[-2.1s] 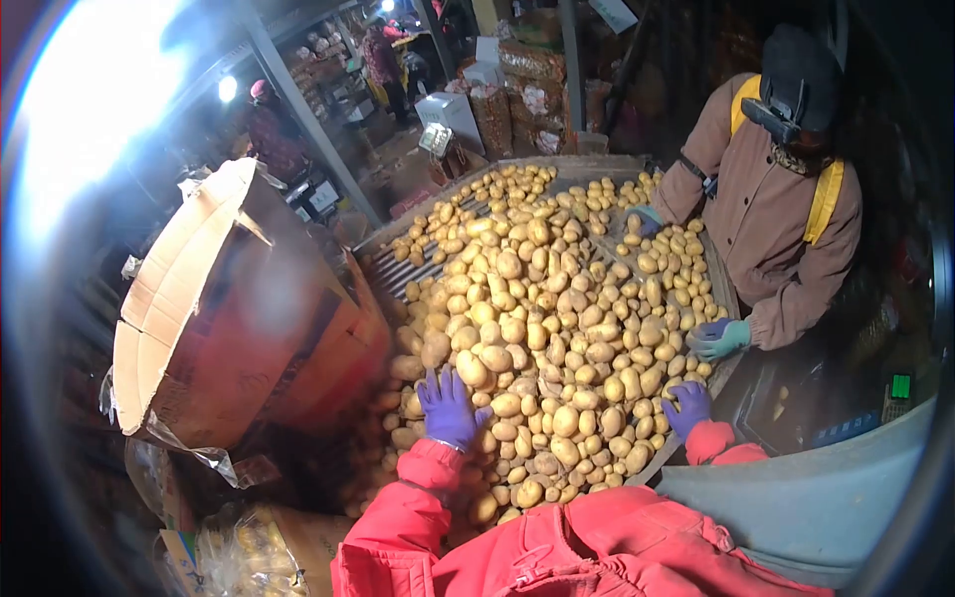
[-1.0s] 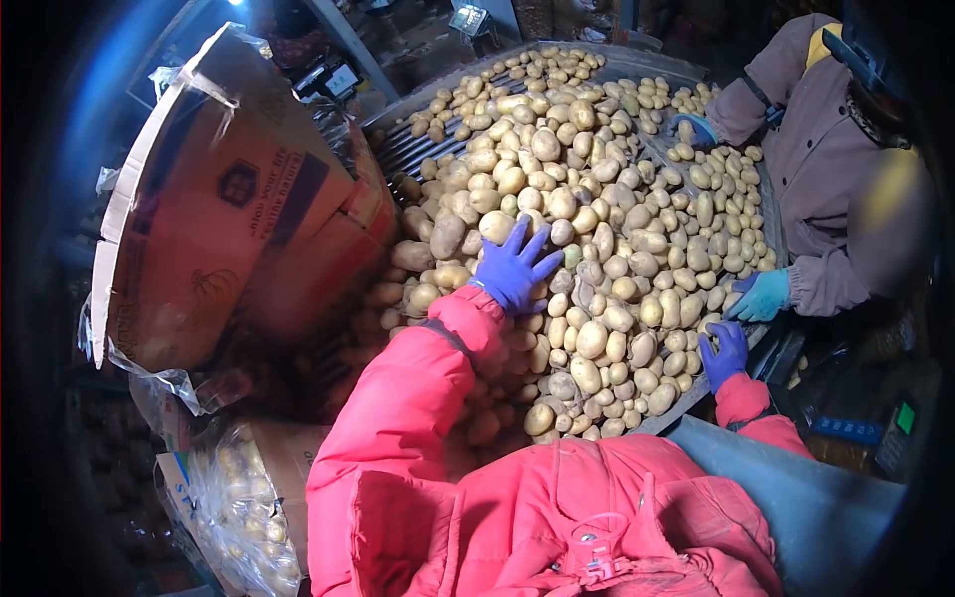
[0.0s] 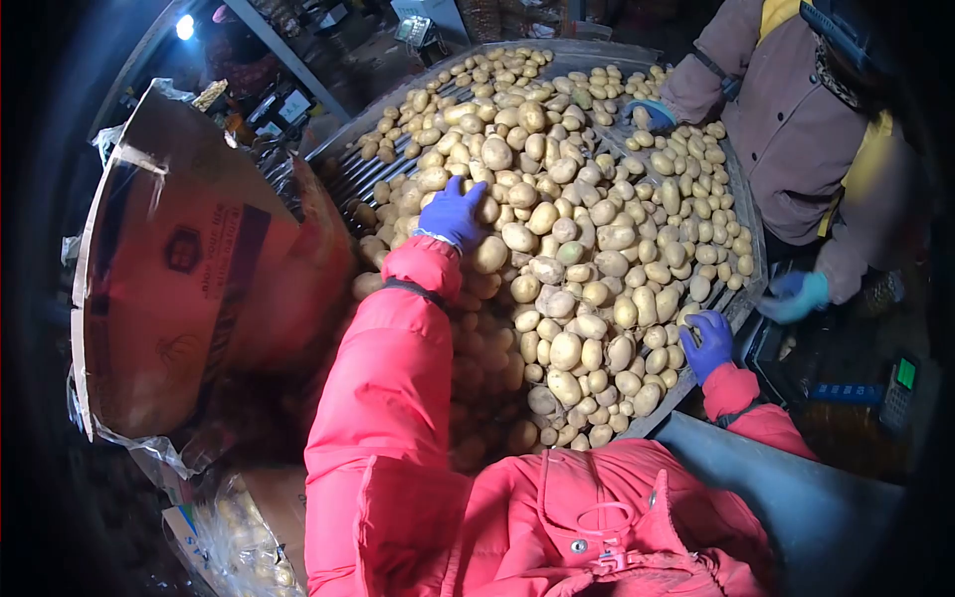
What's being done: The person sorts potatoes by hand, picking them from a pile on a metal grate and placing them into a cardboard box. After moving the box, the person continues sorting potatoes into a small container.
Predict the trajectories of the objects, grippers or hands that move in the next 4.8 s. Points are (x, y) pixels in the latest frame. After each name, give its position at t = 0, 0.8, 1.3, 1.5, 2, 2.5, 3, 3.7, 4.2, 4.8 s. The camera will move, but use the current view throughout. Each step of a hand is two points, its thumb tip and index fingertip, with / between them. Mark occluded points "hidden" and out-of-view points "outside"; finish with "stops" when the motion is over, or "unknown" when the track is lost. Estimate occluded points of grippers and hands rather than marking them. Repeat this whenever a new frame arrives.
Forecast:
handful of yellow-green potatoes: hidden hidden (470, 241) (464, 265) (488, 303) (632, 276) (662, 298) (665, 324) (664, 330) (663, 334)
left hand: (485, 229)/(485, 183) (486, 245)/(470, 223) (483, 245)/(467, 227) (439, 234)/(465, 231) (443, 277)/(485, 264) (643, 274)/(623, 254) (667, 302)/(643, 258) (575, 265)/(574, 253) (496, 230)/(508, 240) (579, 299)/(569, 296)
right hand: (684, 331)/(691, 320) (684, 330)/(691, 320) (684, 330)/(690, 320) (684, 330)/(690, 320) (682, 328)/(688, 318) (646, 255)/(608, 261) (661, 265)/(627, 275) (670, 286)/(634, 298) (667, 291)/(633, 305) (665, 297)/(631, 314)

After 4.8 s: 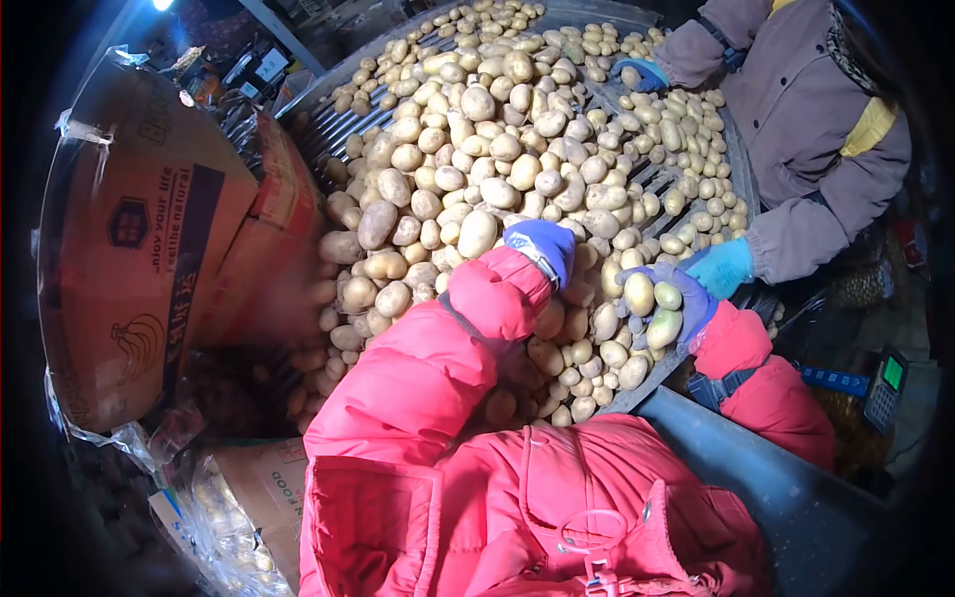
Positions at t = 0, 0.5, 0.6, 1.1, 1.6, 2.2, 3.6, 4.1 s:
handful of yellow-green potatoes: (657, 306) (654, 307) (655, 309) (661, 305) (661, 304) (661, 304) (681, 312) (681, 311)
handful of tan potatoes: hidden hidden hidden (517, 225) (461, 188) (469, 178) hidden hidden
left hand: (565, 262)/(554, 258) (559, 275)/(558, 261) (566, 272)/(565, 257) (520, 227)/(541, 213) (444, 163)/(462, 134) (464, 153)/(466, 130) (548, 141)/(533, 134) (552, 144)/(530, 134)
right hand: (660, 265)/(621, 281) (658, 268)/(619, 285) (658, 267)/(619, 286) (666, 270)/(626, 282) (667, 265)/(627, 279) (664, 267)/(628, 280) (685, 277)/(651, 287) (684, 276)/(654, 286)

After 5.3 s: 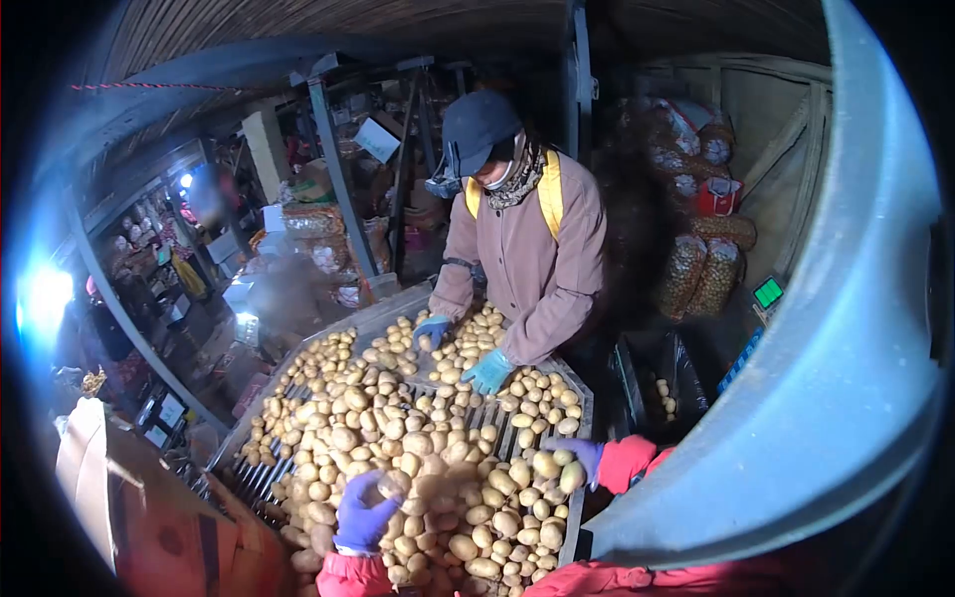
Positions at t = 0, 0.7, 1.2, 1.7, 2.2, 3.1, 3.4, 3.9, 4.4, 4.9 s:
handful of yellow-green potatoes: (560, 467) (710, 526) (747, 576) outside hidden hidden hidden hidden hidden hidden
handful of tan potatoes: (392, 485) outside outside (696, 596) hidden hidden hidden hidden hidden hidden
left hand: (401, 498)/(380, 475) outside/(549, 593) outside/(663, 595) outside/(693, 590) outside/(589, 591) unknown
right hand: (551, 443)/(533, 458) (718, 505)/(698, 506) (761, 555)/(744, 563) (744, 579)/(724, 588) (705, 588)/outside outside/(479, 580) (483, 583)/(467, 574) (415, 596)/(408, 589) (375, 582)/(367, 560) (440, 509)/(445, 494)

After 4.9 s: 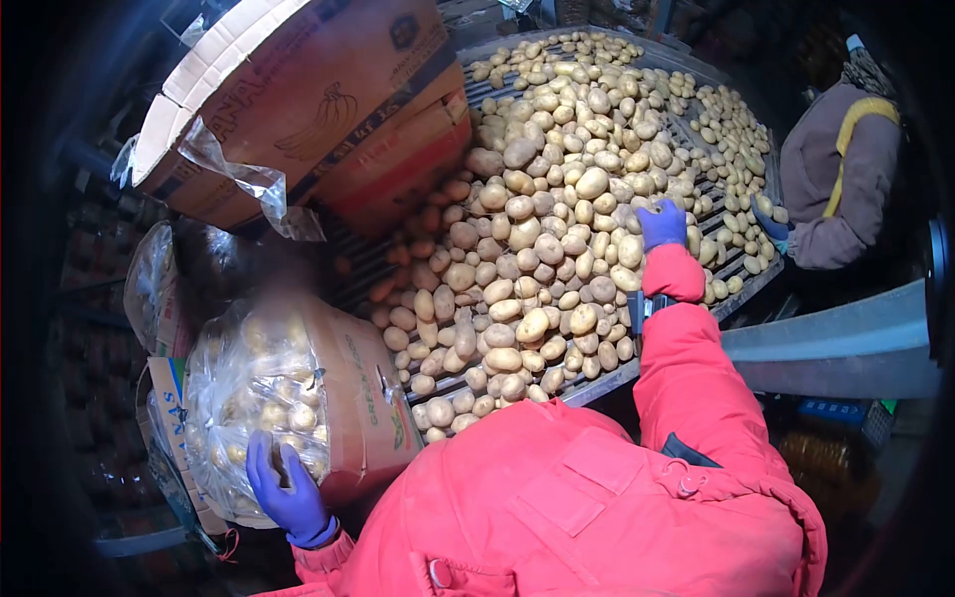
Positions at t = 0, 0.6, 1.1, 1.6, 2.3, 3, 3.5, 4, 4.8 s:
small yellow potato: (654, 207) (656, 337) (646, 429) hidden hidden hidden hidden hidden hidden
left hand: (286, 452)/(265, 437) (300, 456)/(278, 436) (306, 457)/(281, 435) (309, 457)/(277, 439) (309, 453)/(280, 435) (314, 456)/(286, 437) unknown
right hand: (637, 213)/(651, 206) (650, 445)/(653, 447) (642, 434)/(646, 429) (645, 328)/(659, 318) (631, 335)/(650, 324) (644, 385)/(630, 371) (647, 475)/(643, 474) (634, 337)/(645, 329) (647, 342)/(629, 338)

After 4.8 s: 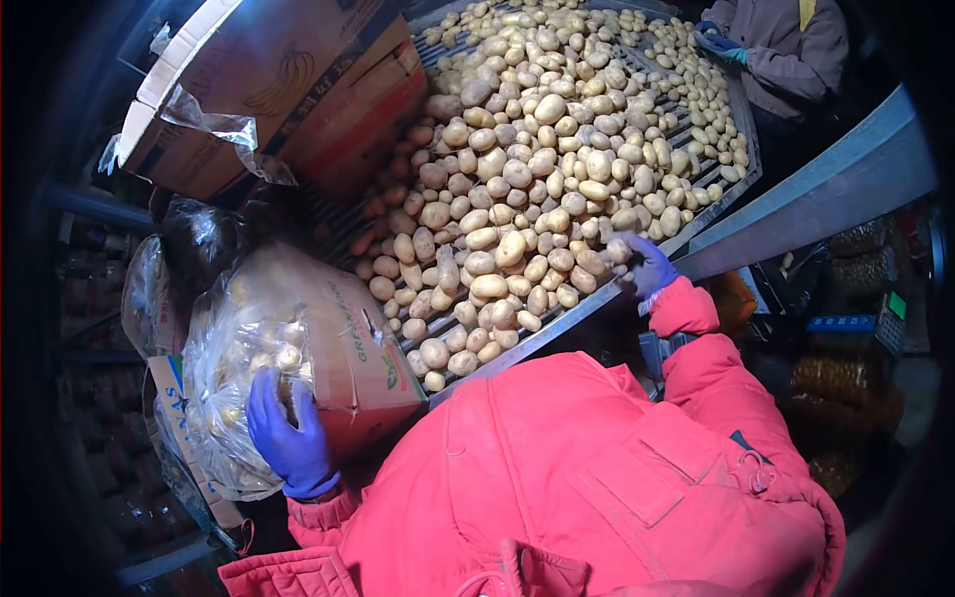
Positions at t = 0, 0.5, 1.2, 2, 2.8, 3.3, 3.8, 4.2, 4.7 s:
round greenish potato: hidden hidden hidden hidden (468, 181) (472, 205) (514, 163) (515, 162) (524, 179)
right hand: (629, 243)/(610, 244) (655, 395)/(655, 388) (657, 322)/(655, 329) (489, 158)/(498, 148) (468, 197)/(465, 155) (475, 228)/(466, 186) (513, 136)/(494, 148) (503, 138)/(494, 139) (453, 107)/(450, 79)

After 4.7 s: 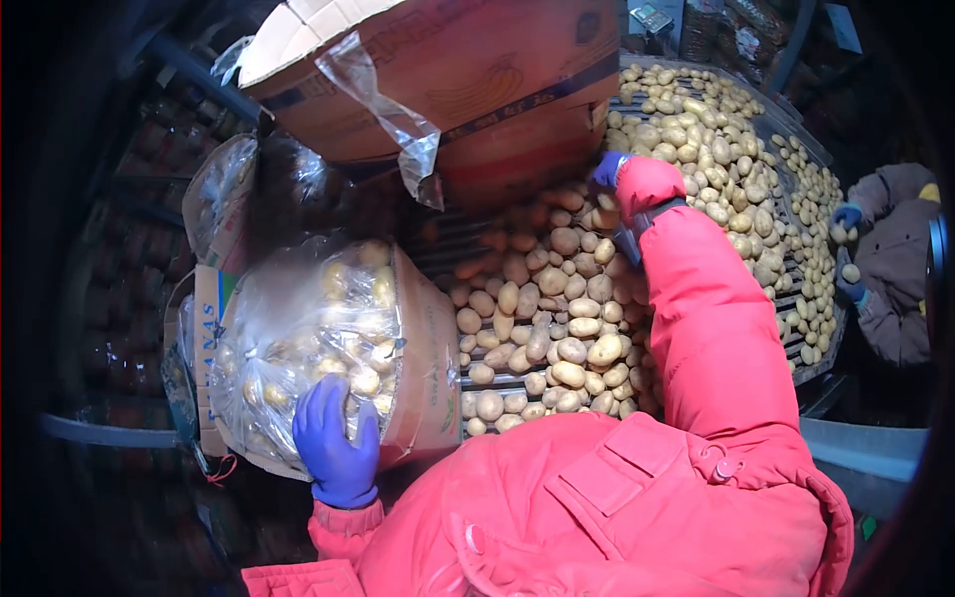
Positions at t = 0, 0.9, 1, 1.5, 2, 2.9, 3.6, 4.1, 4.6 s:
round greenish potato: (655, 305) (657, 354) (666, 373) (644, 506) (611, 590) hidden hidden hidden hidden
knobbly tan potato: hidden (635, 308) (647, 323) (653, 474) (624, 579) hidden hidden hidden hidden
left hand: (364, 410)/(341, 384) (370, 416)/(344, 391) (373, 421)/(347, 394) (397, 455)/(379, 420) (374, 405)/(360, 365) (390, 432)/(372, 409) (379, 489)/(363, 473) (384, 479)/(363, 466) (385, 472)/(369, 464)
right hand: (623, 194)/(632, 162) (649, 310)/(633, 300) (669, 322)/(641, 316) (673, 480)/(651, 467) (627, 587)/(629, 579) (602, 578)/(605, 574) (634, 508)/(632, 507) (606, 466)/(610, 463) (618, 453)/(622, 449)

